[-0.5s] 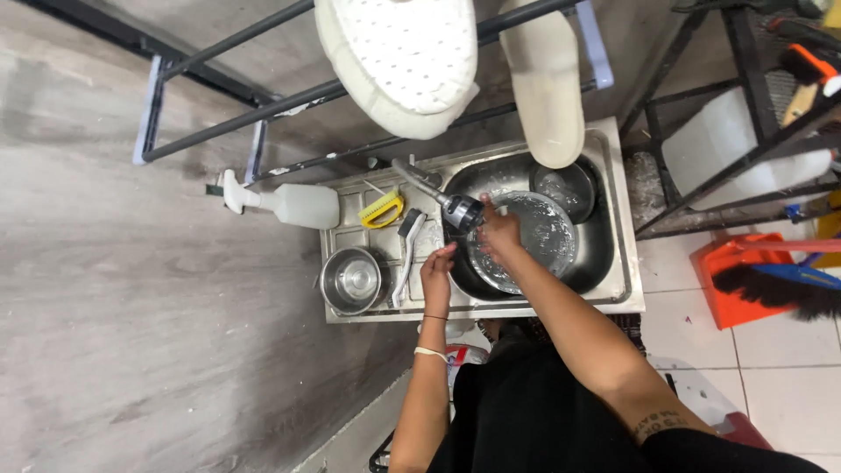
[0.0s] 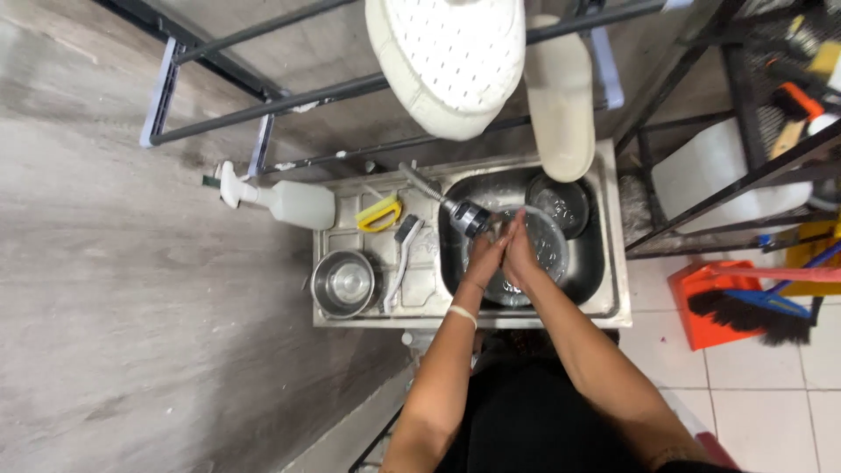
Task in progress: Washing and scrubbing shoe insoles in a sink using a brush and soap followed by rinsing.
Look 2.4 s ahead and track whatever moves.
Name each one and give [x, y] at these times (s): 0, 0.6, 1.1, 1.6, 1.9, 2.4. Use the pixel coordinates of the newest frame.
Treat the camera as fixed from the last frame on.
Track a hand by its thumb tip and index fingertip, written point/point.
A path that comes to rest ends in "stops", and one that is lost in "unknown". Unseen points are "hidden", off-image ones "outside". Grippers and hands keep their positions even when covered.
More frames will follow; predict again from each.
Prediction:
small pale green sponge: [501, 234] [499, 236] [499, 237] [493, 247] [502, 250] [529, 258]
left hand: [522, 225]/[507, 225] [491, 214]/[508, 223] [509, 232]/[511, 237] [398, 174]/[400, 172] [393, 155]/[414, 156] [382, 238]/[385, 229]
right hand: [499, 212]/[496, 231] [598, 126]/[571, 137] [505, 230]/[498, 234] [482, 233]/[488, 221] [497, 232]/[502, 231] [519, 261]/[532, 281]

